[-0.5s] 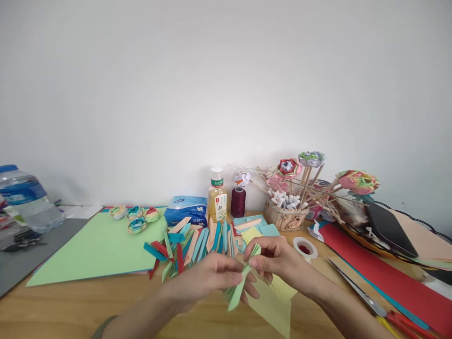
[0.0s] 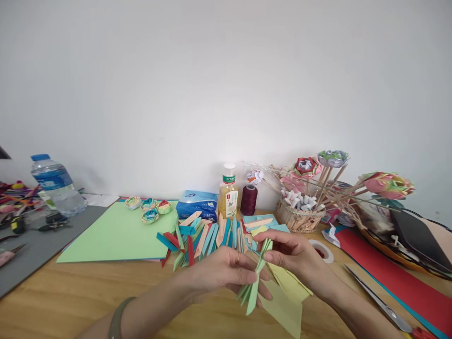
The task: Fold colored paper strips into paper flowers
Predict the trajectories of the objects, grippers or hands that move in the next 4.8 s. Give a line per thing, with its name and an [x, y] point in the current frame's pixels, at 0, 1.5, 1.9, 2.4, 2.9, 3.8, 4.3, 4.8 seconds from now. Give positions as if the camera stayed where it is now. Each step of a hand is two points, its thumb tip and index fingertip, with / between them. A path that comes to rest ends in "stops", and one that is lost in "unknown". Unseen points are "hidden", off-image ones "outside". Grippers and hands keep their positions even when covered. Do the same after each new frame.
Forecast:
light green folded paper flower: [258, 269] [242, 241] [250, 254] [247, 261] [247, 256] [246, 258] [239, 240] [245, 250]
left hand: [261, 277]/[269, 284] [252, 247]/[249, 230] [259, 260]/[254, 240] [258, 259]/[262, 273] [259, 259]/[260, 255] [257, 263]/[252, 258] [250, 244]/[248, 247] [257, 258]/[254, 257]
right hand: [260, 253]/[251, 239] [256, 263]/[253, 236] [254, 264]/[248, 275] [254, 276]/[246, 277] [255, 269]/[251, 276] [250, 272]/[242, 273] [250, 255]/[250, 257] [255, 264]/[246, 236]

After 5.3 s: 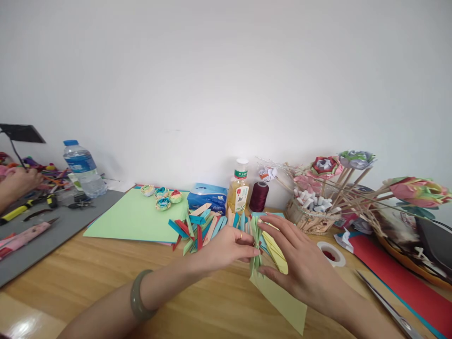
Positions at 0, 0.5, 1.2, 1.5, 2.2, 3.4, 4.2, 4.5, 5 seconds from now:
left hand: [269, 252]/[263, 260] [269, 258]/[265, 264] [263, 258]/[257, 267] [265, 262]/[266, 263] [254, 247]/[262, 239] [252, 252]/[269, 246] [251, 253]/[270, 246] [256, 254]/[268, 249] [249, 246]/[259, 242]
right hand: [264, 262]/[257, 228] [267, 255]/[260, 243] [268, 252]/[261, 249] [271, 253]/[270, 262] [270, 246]/[261, 234] [271, 251]/[266, 246] [272, 250]/[268, 251] [270, 252]/[265, 255] [262, 260]/[262, 244]

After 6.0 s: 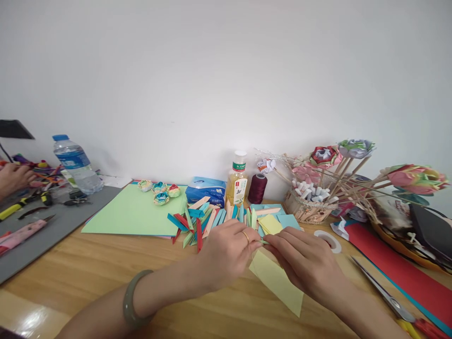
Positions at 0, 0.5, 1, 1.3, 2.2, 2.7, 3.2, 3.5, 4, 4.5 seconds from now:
light green folded paper flower: [262, 243] [261, 239] [263, 238] [263, 237] [257, 239] [259, 241] [261, 241] [257, 232] [255, 228] [252, 227]
left hand: [257, 240]/[261, 244] [265, 256]/[266, 216] [261, 247]/[268, 214] [260, 243]/[270, 220] [253, 240]/[255, 234] [240, 234]/[251, 238] [249, 239]/[253, 245] [251, 229]/[253, 230] [247, 224]/[249, 226] [245, 216]/[251, 217]
right hand: [270, 246]/[266, 246] [271, 240]/[270, 246] [275, 238]/[275, 249] [278, 235]/[272, 241] [268, 242]/[264, 247] [276, 243]/[262, 248] [274, 242]/[268, 254] [264, 237]/[259, 232] [269, 236]/[263, 234] [270, 225]/[262, 216]

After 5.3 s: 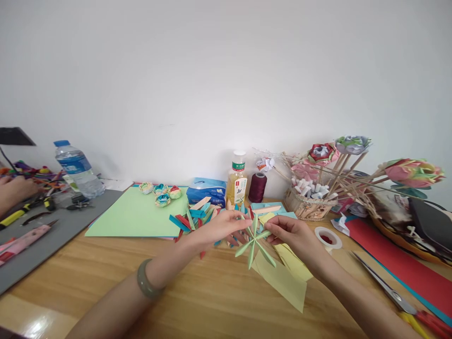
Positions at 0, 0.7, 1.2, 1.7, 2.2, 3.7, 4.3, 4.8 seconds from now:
light green folded paper flower: [254, 239] [254, 229] [252, 228] [250, 228] [253, 231] [257, 245] [255, 254] [243, 268]
left hand: [256, 222]/[254, 224] [258, 233]/[250, 222] [263, 234]/[260, 226] [260, 231]/[258, 224] [263, 237]/[262, 229] [252, 245]/[253, 232] [246, 250]/[254, 257] [235, 238]/[238, 242]
right hand: [263, 222]/[264, 233] [258, 243]/[269, 249] [264, 246]/[260, 244] [265, 248]/[255, 237] [295, 228]/[290, 227] [265, 249]/[256, 247] [265, 256]/[256, 262] [263, 246]/[259, 252]

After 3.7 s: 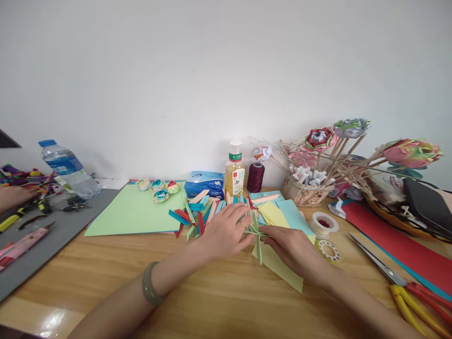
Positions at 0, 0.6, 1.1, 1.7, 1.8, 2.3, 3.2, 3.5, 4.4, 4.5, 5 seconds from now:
light green folded paper flower: [257, 234] [256, 242] [245, 256] [244, 254] [246, 253] [247, 254] [257, 244] [254, 244] [256, 237] stops
left hand: [252, 234]/[253, 222] [247, 239]/[255, 244] [235, 228]/[239, 231] [240, 261]/[241, 247] [236, 256]/[238, 251] [238, 247]/[242, 256] [254, 249]/[254, 232] [255, 239]/[255, 234] [254, 238]/[262, 231] stops
right hand: [266, 236]/[257, 235] [265, 243]/[257, 249] [264, 234]/[260, 240] [252, 258]/[252, 250] [255, 259]/[252, 254] [254, 253]/[255, 261] [257, 237]/[256, 237] [255, 236]/[253, 236] [263, 242]/[260, 235] stops

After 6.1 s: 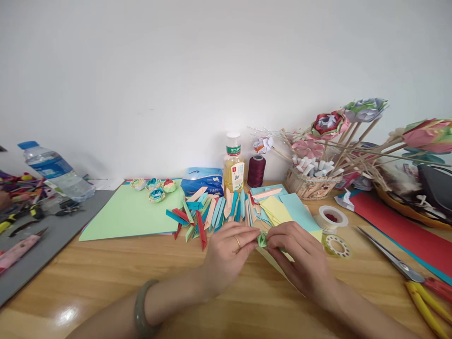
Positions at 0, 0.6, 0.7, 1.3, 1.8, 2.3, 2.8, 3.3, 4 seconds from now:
light green folded paper flower: [262, 241] [257, 243] [257, 242] [257, 243] [258, 245] [256, 255] [256, 260] [254, 261] [247, 241]
left hand: [257, 240]/[266, 234] [259, 244]/[257, 242] [259, 244]/[259, 244] [261, 245]/[258, 244] [258, 242]/[256, 250] [259, 245]/[251, 237] [260, 256]/[255, 247] [256, 248]/[255, 243] [251, 238]/[248, 242]
right hand: [270, 242]/[269, 251] [271, 247]/[270, 254] [273, 247]/[270, 254] [271, 247]/[273, 256] [267, 247]/[271, 253] [257, 243]/[261, 242] [257, 250]/[259, 248] [255, 247]/[257, 246] [311, 230]/[316, 232]

